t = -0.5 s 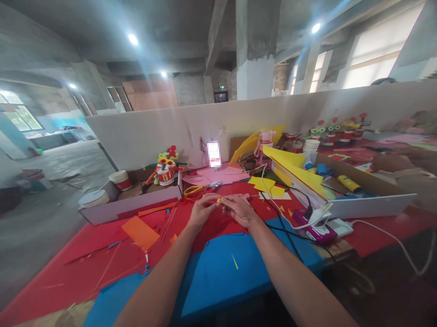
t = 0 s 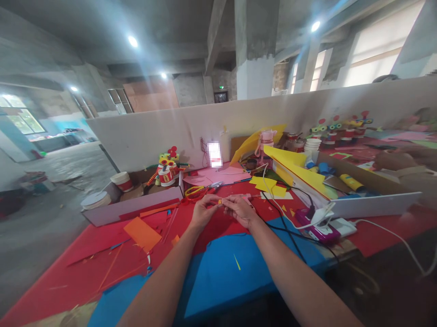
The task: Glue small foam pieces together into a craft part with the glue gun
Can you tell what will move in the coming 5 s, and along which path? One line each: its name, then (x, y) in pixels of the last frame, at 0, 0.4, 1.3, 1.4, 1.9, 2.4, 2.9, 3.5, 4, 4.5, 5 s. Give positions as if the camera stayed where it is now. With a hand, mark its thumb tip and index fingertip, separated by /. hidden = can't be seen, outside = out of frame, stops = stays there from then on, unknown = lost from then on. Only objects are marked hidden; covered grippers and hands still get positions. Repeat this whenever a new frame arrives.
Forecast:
small yellow-orange striped foam piece: (221, 202) (221, 200) (218, 198) (218, 198) (220, 201) (219, 201) (223, 196) (234, 188) (222, 196) (220, 200) (230, 191)
left hand: (223, 205)/(221, 200) (220, 203)/(219, 198) (220, 202)/(218, 198) (220, 203)/(218, 198) (222, 205)/(221, 200) (225, 206)/(224, 202) (216, 200)/(215, 203) (189, 190)/(190, 203) (220, 201)/(218, 197) (222, 204)/(219, 210) (193, 190)/(191, 203)
right hand: (222, 200)/(221, 203) (226, 194)/(223, 200) (226, 196)/(226, 195) (227, 194)/(227, 197) (226, 193)/(225, 201) (223, 202)/(224, 204) (225, 197)/(228, 198) (236, 189)/(238, 191) (225, 196)/(226, 198) (221, 200)/(224, 203) (232, 190)/(233, 194)

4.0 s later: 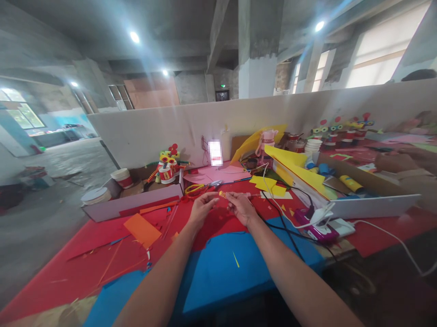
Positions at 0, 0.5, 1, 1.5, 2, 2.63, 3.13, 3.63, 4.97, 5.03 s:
small yellow-orange striped foam piece: (222, 193) (219, 198) (230, 189) (223, 191) (216, 192) hidden hidden hidden hidden hidden
yellow-handled scissors: (199, 188) (199, 188) (199, 188) (199, 188) (199, 188) (205, 183) (206, 184) (208, 183) (225, 177) (225, 177)
left hand: (220, 199)/(218, 195) (221, 201)/(219, 208) (193, 187)/(190, 200) (213, 195)/(213, 192) (211, 195)/(211, 201) (201, 185)/(205, 186) (197, 191)/(198, 192) (199, 189)/(204, 183) (195, 193)/(197, 197) (194, 193)/(196, 197)
right hand: (225, 194)/(225, 196) (221, 198)/(223, 201) (232, 189)/(233, 192) (226, 192)/(226, 195) (219, 194)/(220, 194) (221, 197)/(218, 204) (212, 201)/(217, 212) (212, 202)/(217, 213) (218, 197)/(217, 206) (217, 197)/(217, 207)

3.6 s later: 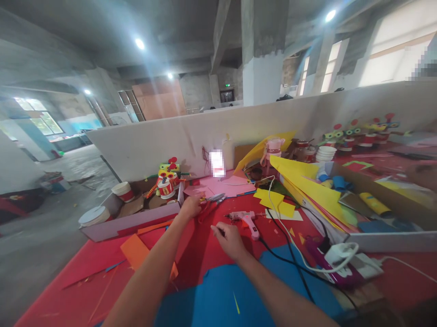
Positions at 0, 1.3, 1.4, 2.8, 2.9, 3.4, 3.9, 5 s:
yellow-handled scissors: (210, 199) (227, 195) stops
left hand: (200, 205)/(206, 198) (195, 212)/(198, 215) (195, 212)/(197, 215) (192, 196)/(197, 195) (197, 202)/(200, 203) (206, 213)/(208, 208) (189, 217)/(192, 213) (222, 196)/(223, 197)

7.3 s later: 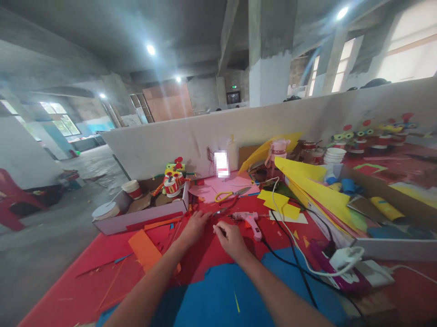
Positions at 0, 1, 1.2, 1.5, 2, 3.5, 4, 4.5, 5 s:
right hand: (215, 226)/(216, 236) (211, 230)/(216, 241) (211, 229)/(215, 241) (211, 230)/(216, 241) (214, 228)/(219, 238) (236, 213)/(236, 220) (239, 212)/(236, 217) (227, 223)/(230, 232) (230, 219)/(233, 228)

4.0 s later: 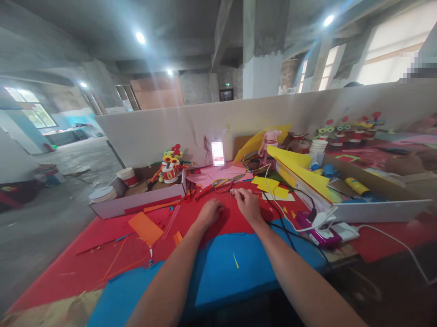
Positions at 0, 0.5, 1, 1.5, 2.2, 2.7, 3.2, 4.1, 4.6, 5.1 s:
pink foam sheet: (206, 178) (206, 178) (206, 178) (206, 178) (206, 178) (206, 178) (206, 178) (206, 178) (207, 176) (205, 166)
left hand: (220, 209)/(224, 211) (218, 208)/(222, 211) (218, 209)/(221, 210) (219, 207)/(222, 209) (223, 204)/(224, 208) (214, 205)/(219, 205) (217, 205)/(222, 203) (201, 186)/(204, 187) (199, 181)/(201, 182) (203, 169)/(204, 172)
right hand: (235, 191)/(233, 196) (224, 202)/(227, 209) (228, 198)/(230, 207) (223, 203)/(225, 208) (226, 207)/(226, 207) (224, 206)/(223, 207) (224, 203)/(223, 205) (219, 206)/(222, 211) stops

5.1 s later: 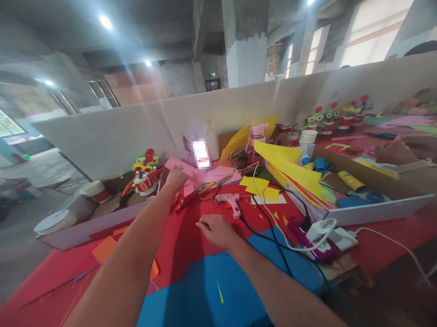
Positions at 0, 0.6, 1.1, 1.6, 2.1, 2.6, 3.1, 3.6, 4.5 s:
pink foam sheet: (186, 173) (164, 189) (188, 241) (196, 214) (202, 191) (206, 187) (204, 188) (199, 190) (198, 193)
left hand: (184, 177)/(185, 179) (153, 193)/(156, 196) (172, 254)/(180, 250) (222, 261)/(228, 241) (237, 263)/(241, 240) (221, 222)/(216, 208) (215, 228)/(212, 213) (191, 230)/(188, 228) (144, 247)/(142, 244)
right hand: (197, 224)/(201, 230) (224, 202)/(221, 209) (199, 249)/(192, 233) (223, 209)/(216, 198) (230, 203)/(225, 192) (231, 203)/(226, 191) (227, 204)/(222, 193) (226, 206)/(220, 195) (224, 206)/(218, 197)

